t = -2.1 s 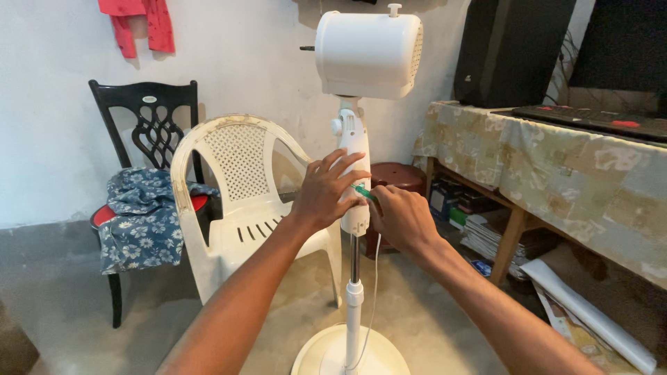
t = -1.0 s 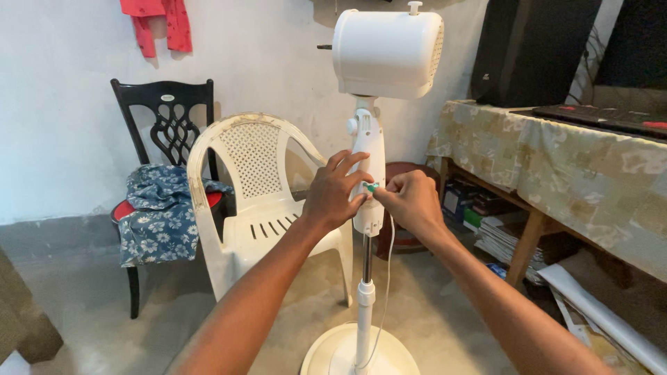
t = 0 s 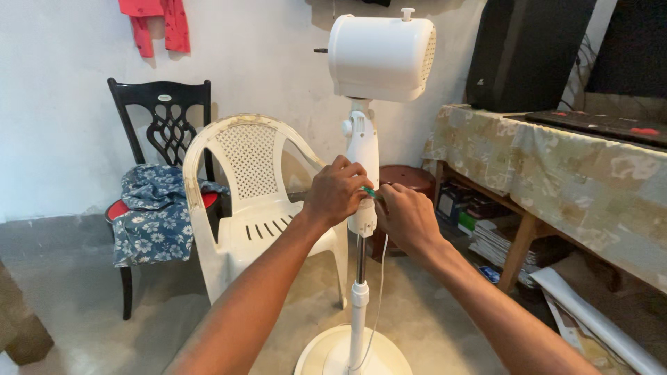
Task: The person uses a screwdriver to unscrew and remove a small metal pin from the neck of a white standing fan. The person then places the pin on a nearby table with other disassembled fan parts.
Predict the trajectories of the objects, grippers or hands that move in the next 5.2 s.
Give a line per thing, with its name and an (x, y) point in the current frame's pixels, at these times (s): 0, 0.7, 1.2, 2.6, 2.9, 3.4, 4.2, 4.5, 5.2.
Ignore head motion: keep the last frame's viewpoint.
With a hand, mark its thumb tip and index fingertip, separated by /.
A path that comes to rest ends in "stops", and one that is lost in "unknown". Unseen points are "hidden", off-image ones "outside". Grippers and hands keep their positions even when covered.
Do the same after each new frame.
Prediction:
right hand: (374, 201)/(382, 196) (375, 202)/(387, 206) (367, 192)/(386, 204) (373, 194)/(378, 201) (371, 206)/(383, 195) (372, 200)/(383, 209) (370, 197)/(383, 210) (373, 207)/(384, 206) (369, 205)/(382, 197)

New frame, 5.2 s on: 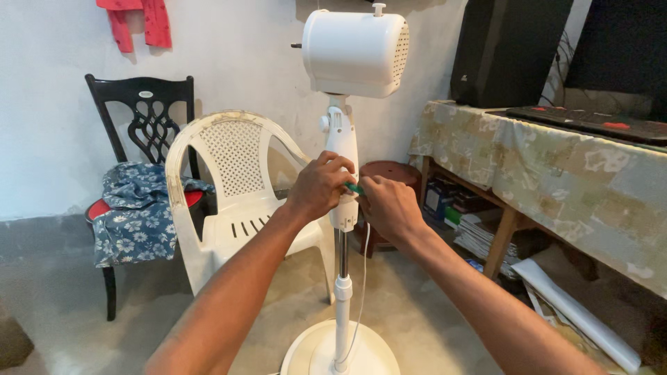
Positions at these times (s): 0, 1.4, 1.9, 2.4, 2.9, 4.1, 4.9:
green-handled screwdriver: (354, 189) (354, 188) (373, 177) (381, 169) (369, 163) (364, 162) (359, 162)
left hand: (346, 192)/(350, 185) (348, 192)/(349, 181) (371, 187)/(328, 140) (371, 173)/(347, 153) (366, 166)/(350, 152) (361, 166)/(349, 153) (359, 163)/(347, 151)
right hand: (355, 198)/(368, 191) (358, 182)/(369, 200) (370, 182)/(376, 178) (376, 173)/(382, 165) (369, 169)/(367, 160) (360, 166)/(364, 162) (356, 166)/(357, 162)

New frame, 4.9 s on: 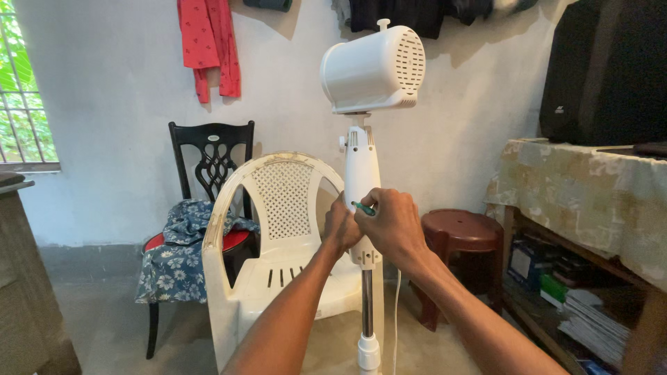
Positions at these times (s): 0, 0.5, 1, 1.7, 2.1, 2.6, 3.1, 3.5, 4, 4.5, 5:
green-handled screwdriver: (366, 208) (365, 212) (369, 211) (364, 212) (371, 224) (364, 225) (366, 231) (371, 226) (370, 230) stops
left hand: (376, 211)/(366, 196) (380, 214)/(365, 196) (381, 217)/(364, 203) (375, 215)/(362, 205) (370, 237)/(374, 212) (367, 231)/(371, 220) (365, 235)/(369, 227) (367, 232)/(371, 222) (367, 231)/(368, 225) (366, 235)/(364, 226) (363, 246)/(371, 220)
right hand: (360, 213)/(365, 208) (361, 216)/(366, 208) (366, 216)/(372, 211) (364, 219)/(382, 227) (364, 221)/(380, 243) (370, 242)/(377, 234) (369, 229)/(381, 243) (370, 233)/(385, 241) (370, 237)/(387, 240) (368, 229)/(385, 242) (375, 234)/(389, 245)

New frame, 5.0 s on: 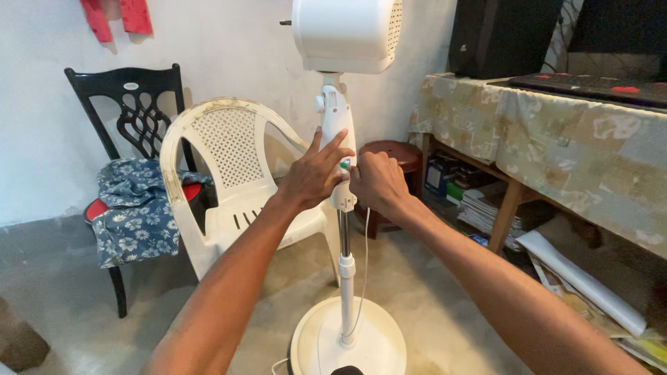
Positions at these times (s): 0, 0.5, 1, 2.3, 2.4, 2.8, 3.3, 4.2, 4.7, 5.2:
left hand: (344, 179)/(349, 158) (340, 168)/(341, 164) (340, 169)/(340, 161) (336, 167)/(340, 164) (336, 166)/(346, 158) (335, 168)/(338, 161) (333, 165)/(339, 162) (339, 173)/(333, 163) (334, 176)/(341, 140) (335, 171)/(335, 164)
right hand: (353, 169)/(365, 176) (357, 180)/(364, 180) (352, 164)/(358, 178) (351, 175)/(358, 174) (350, 173)/(358, 175) (349, 168)/(360, 180) (352, 182)/(362, 177) (345, 175)/(361, 173) (346, 165)/(362, 178) (349, 177)/(355, 173)

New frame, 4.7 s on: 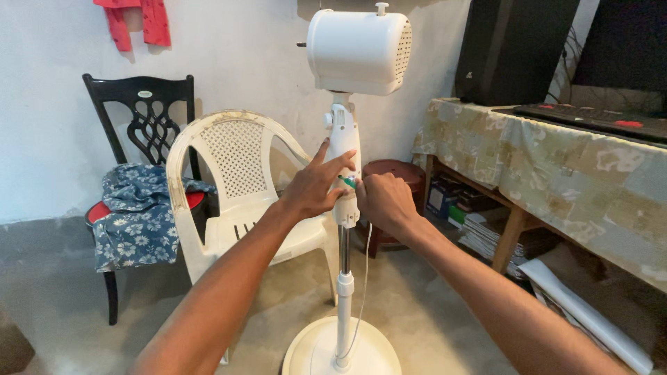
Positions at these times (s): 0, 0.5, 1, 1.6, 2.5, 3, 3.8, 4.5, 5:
left hand: (344, 194)/(353, 159) (345, 189)/(346, 182) (345, 189)/(351, 184) (350, 195)/(350, 179) (346, 187)/(347, 185) (348, 186)/(361, 172) (349, 189)/(316, 145) (362, 180)/(340, 162) (355, 188)/(357, 175)

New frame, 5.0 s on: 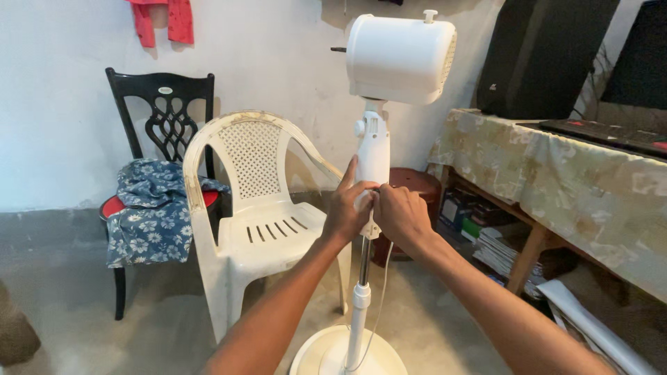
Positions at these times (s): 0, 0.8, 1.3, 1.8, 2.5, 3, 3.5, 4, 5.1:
green-handled screwdriver: (374, 191) (375, 187) (383, 196) (380, 192) (379, 193) (382, 196) (386, 201) (375, 195) (457, 157)
left hand: (375, 196)/(379, 183) (385, 192)/(371, 170) (375, 192)/(382, 184) (382, 203)/(374, 155) (375, 198)/(378, 179) (375, 198)/(379, 187) (376, 199)/(379, 189) (376, 197)/(373, 184) (405, 139)/(386, 138)
right hand: (373, 195)/(384, 202) (383, 194)/(394, 205) (384, 183)/(389, 203) (387, 197)/(397, 209) (385, 201)/(392, 207) (387, 207)/(398, 207) (382, 209)/(399, 204) (378, 194)/(389, 212) (467, 163)/(460, 156)

